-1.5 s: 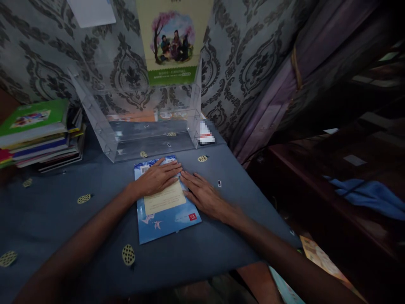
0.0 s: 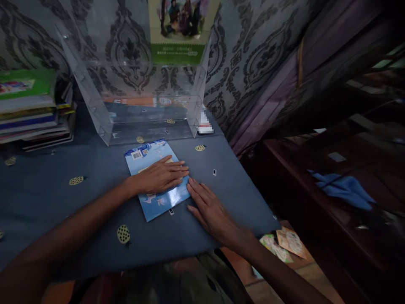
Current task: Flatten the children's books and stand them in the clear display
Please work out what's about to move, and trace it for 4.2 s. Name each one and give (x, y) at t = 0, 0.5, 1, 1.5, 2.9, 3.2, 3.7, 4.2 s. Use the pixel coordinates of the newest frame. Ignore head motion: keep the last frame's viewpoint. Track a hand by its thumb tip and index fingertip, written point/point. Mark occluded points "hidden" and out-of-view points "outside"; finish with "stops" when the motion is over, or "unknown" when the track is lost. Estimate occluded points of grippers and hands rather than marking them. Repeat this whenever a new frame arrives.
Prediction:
left hand: (182, 182)/(190, 173) (186, 191)/(194, 184) (186, 204)/(197, 191) (181, 225)/(190, 199) (153, 242)/(154, 222) (153, 242)/(155, 220) (150, 239)/(154, 220) (154, 229)/(153, 202)
right hand: (189, 205)/(183, 184) (192, 210)/(187, 187) (193, 214)/(188, 191) (193, 215)/(187, 193) (142, 214)/(128, 204) (130, 186)/(121, 179) (138, 158)/(133, 149) (160, 160)/(157, 147)

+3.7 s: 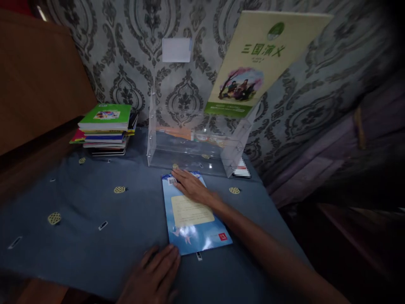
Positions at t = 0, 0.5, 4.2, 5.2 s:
blue children's fairy tale book: (193, 210) (193, 215) (223, 154) (271, 23)
left hand: (176, 281)/(180, 259) (176, 269)/(182, 236) (196, 133)/(199, 154) outside/(234, 32)
right hand: (173, 184)/(169, 174) (192, 192)/(191, 178) (246, 165)/(233, 156) (292, 42)/(279, 55)

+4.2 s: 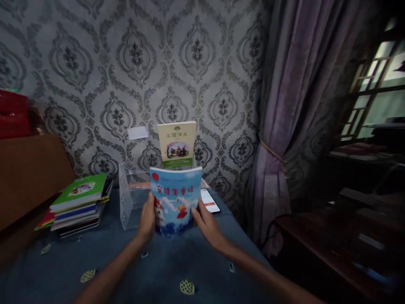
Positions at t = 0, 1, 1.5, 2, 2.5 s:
blue children's fairy tale book: (176, 201) (174, 127) (176, 129) (176, 132) (174, 135)
left hand: (151, 191)/(160, 205) (151, 121)/(161, 131) (154, 123)/(162, 133) (165, 127)/(162, 129) (164, 126)/(162, 124)
right hand: (191, 207)/(186, 200) (187, 133)/(187, 136) unknown

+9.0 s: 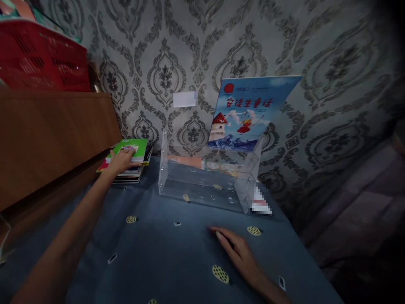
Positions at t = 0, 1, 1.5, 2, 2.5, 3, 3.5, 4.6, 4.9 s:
glossy green picture book: (128, 150) (129, 156) (127, 160) (125, 160) (126, 167) (137, 229) (136, 234) (143, 248) (167, 262)
left hand: (140, 160)/(135, 150) (129, 171)/(134, 159) (123, 178)/(132, 163) (116, 174)/(127, 160) (115, 186)/(125, 167) (124, 277)/(145, 242) (132, 160)/(137, 153) (136, 212)/(140, 202) (158, 216)/(160, 206)
right hand: (217, 233)/(208, 230) (218, 233)/(207, 230) (218, 234)/(207, 230) (217, 235)/(206, 231) (218, 235)/(206, 233) (217, 235)/(205, 232) (217, 235)/(206, 231) (211, 241)/(202, 233) (210, 245)/(201, 229)

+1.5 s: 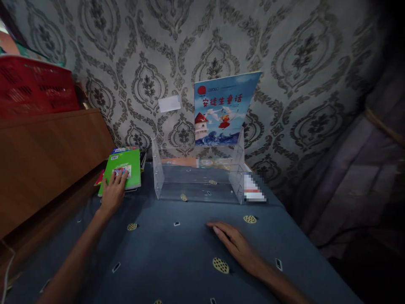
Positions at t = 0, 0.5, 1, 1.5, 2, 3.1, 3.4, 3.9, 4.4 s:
glossy green picture book: (121, 170) (119, 170) (119, 177) (138, 235) (137, 239) (144, 253) (168, 262) (212, 251) (212, 251)
left hand: (119, 187)/(127, 172) (112, 185)/(121, 170) (112, 196)/(120, 177) (130, 284)/(147, 247) (127, 169)/(131, 162) (136, 219)/(139, 209) (157, 219)/(159, 210) (190, 210)/(194, 204) (176, 206)/(179, 201)
right hand: (214, 228)/(205, 226) (213, 228)/(204, 227) (213, 229)/(204, 228) (212, 229)/(203, 228) (213, 229)/(204, 227) (208, 235)/(200, 229) (208, 239)/(200, 226) (224, 223)/(218, 210) (226, 223)/(220, 211)

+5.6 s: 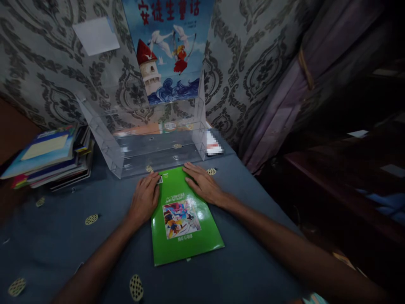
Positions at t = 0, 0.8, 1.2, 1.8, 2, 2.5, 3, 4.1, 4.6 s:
left hand: (157, 185)/(163, 177) (186, 181)/(191, 171) (186, 181)/(193, 172) (187, 181)/(193, 173) (187, 181)/(192, 173) (187, 182)/(193, 174) (190, 188)/(196, 180) (208, 217)/(208, 206) (216, 254)/(214, 223)
right hand: (186, 179)/(180, 169) (195, 160)/(184, 160) (194, 161)/(185, 160) (195, 164)/(186, 163) (195, 169)/(185, 166) (195, 169)/(185, 169) (196, 170)/(188, 172) stops

